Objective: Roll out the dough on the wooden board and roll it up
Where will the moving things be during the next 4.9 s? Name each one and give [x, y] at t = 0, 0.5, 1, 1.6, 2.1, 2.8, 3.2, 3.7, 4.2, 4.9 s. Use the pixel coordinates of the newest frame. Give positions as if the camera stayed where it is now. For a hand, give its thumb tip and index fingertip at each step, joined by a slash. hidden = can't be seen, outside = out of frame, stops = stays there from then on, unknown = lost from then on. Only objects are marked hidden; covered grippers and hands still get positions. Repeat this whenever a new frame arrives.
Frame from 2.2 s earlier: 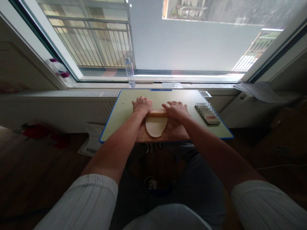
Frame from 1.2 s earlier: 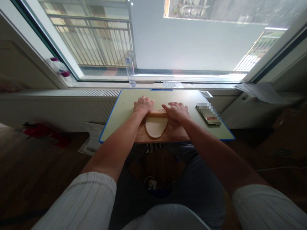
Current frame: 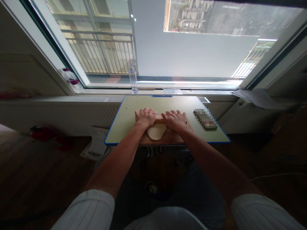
wooden rolling pin: [160, 121] [160, 118] [161, 115] [161, 115] [160, 116] [160, 119] [160, 120] [159, 125] [159, 130] [155, 120]
left hand: [155, 112]/[154, 113] [155, 107]/[154, 108] [154, 101]/[152, 103] [155, 103]/[153, 105] [155, 105]/[152, 106] [155, 109]/[153, 110] [154, 113]/[153, 114] [154, 120]/[152, 116] [151, 133]/[152, 125] [145, 124]/[145, 123]
right hand: [163, 116]/[163, 116] [162, 109]/[165, 111] [164, 104]/[169, 107] [164, 104]/[169, 107] [162, 107]/[168, 109] [162, 111]/[167, 112] [163, 118]/[165, 117] [163, 122]/[168, 116] [164, 139]/[168, 126] [160, 113]/[162, 113]

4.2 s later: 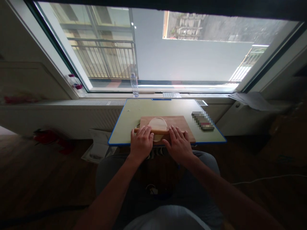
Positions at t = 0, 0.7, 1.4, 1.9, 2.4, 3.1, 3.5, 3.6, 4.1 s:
wooden rolling pin: [159, 132] [156, 123] [154, 121] [154, 123] [160, 124] [161, 132] [161, 136] [161, 138] [160, 142]
left hand: [152, 134]/[153, 127] [147, 126]/[146, 126] [149, 117]/[148, 114] [150, 118]/[149, 117] [159, 121]/[154, 119] [148, 126]/[147, 129] [151, 119]/[149, 124] [153, 120]/[150, 125] [154, 125]/[155, 120]
right hand: [164, 140]/[167, 128] [160, 115]/[161, 116] [156, 114]/[153, 109] [152, 114]/[153, 112] [162, 117]/[161, 116] [171, 134]/[172, 131] [168, 142]/[171, 141] [167, 146]/[170, 144] [162, 147]/[166, 136]

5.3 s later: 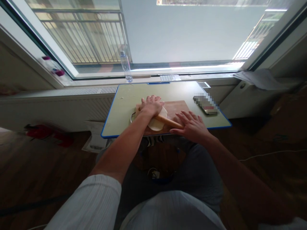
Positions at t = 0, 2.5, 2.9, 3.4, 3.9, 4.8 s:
wooden rolling pin: [164, 120] [168, 111] [167, 119] [162, 121] [160, 117] [159, 110]
left hand: [163, 101]/[161, 99] [165, 99]/[162, 96] [163, 114]/[158, 107] [155, 121]/[152, 117] [151, 111]/[150, 107] [152, 99]/[151, 99]
right hand: [170, 130]/[175, 114] [175, 105]/[175, 103] [175, 115]/[176, 109] [170, 115]/[170, 117] [168, 109]/[169, 104] [165, 98]/[165, 99]

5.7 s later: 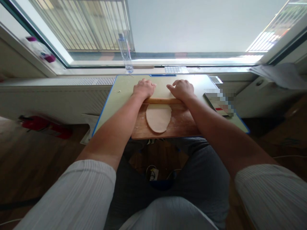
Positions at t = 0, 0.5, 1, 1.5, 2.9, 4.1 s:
wooden rolling pin: [162, 101] [162, 106] [162, 116] [164, 130] [162, 105] [162, 106]
left hand: [156, 84]/[152, 84] [156, 93]/[151, 90] [155, 108]/[151, 102] [153, 137]/[151, 119] [156, 91]/[153, 92] [157, 92]/[152, 92]
right hand: [168, 85]/[173, 87] [167, 96]/[173, 92] [171, 110]/[176, 103] [174, 137]/[178, 120] [165, 94]/[171, 90] [166, 95]/[171, 93]

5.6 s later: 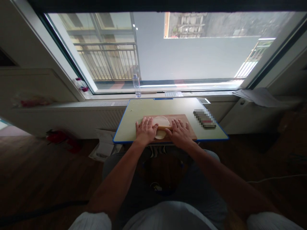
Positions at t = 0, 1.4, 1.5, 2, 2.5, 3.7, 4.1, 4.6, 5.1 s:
wooden rolling pin: [163, 128] [165, 117] [165, 117] [167, 112] [167, 113] [165, 111] stops
left hand: [156, 124]/[154, 118] [160, 102]/[157, 106] [159, 103]/[157, 107] [160, 112]/[159, 114] [160, 118]/[161, 117] [159, 114]/[160, 115] [161, 115]/[160, 117] stops
right hand: [167, 128]/[171, 120] [162, 108]/[165, 112] [163, 117]/[164, 115] [167, 114]/[167, 112] [167, 113]/[166, 112] [164, 114]/[165, 116] [163, 115]/[165, 117] [164, 116]/[164, 117] [162, 115]/[163, 117]

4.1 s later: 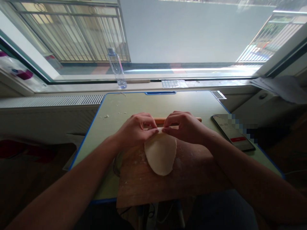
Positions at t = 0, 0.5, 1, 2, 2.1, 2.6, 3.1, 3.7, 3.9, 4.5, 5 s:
pale flat dough: [161, 151] [160, 151] [161, 151] [161, 148] [161, 148] [161, 147] [161, 148] [161, 147] [161, 145] [160, 141] [161, 139]
left hand: [158, 130]/[157, 133] [158, 130]/[159, 131] [160, 131]/[159, 133] [156, 132]/[155, 131] [156, 133]/[156, 131] [157, 133]/[158, 133] [157, 138]/[160, 138] [157, 141]/[157, 137] [158, 140]/[159, 135] [161, 133]/[159, 135] [151, 134]/[152, 131]
right hand: [163, 130]/[166, 132] [164, 131]/[163, 132] [160, 131]/[162, 134] [169, 131]/[169, 132] [170, 131]/[170, 132] [170, 134]/[170, 134] [170, 138]/[169, 140] [169, 140]/[169, 135] [166, 138]/[168, 136] [168, 137]/[170, 134] [170, 134]/[168, 130]

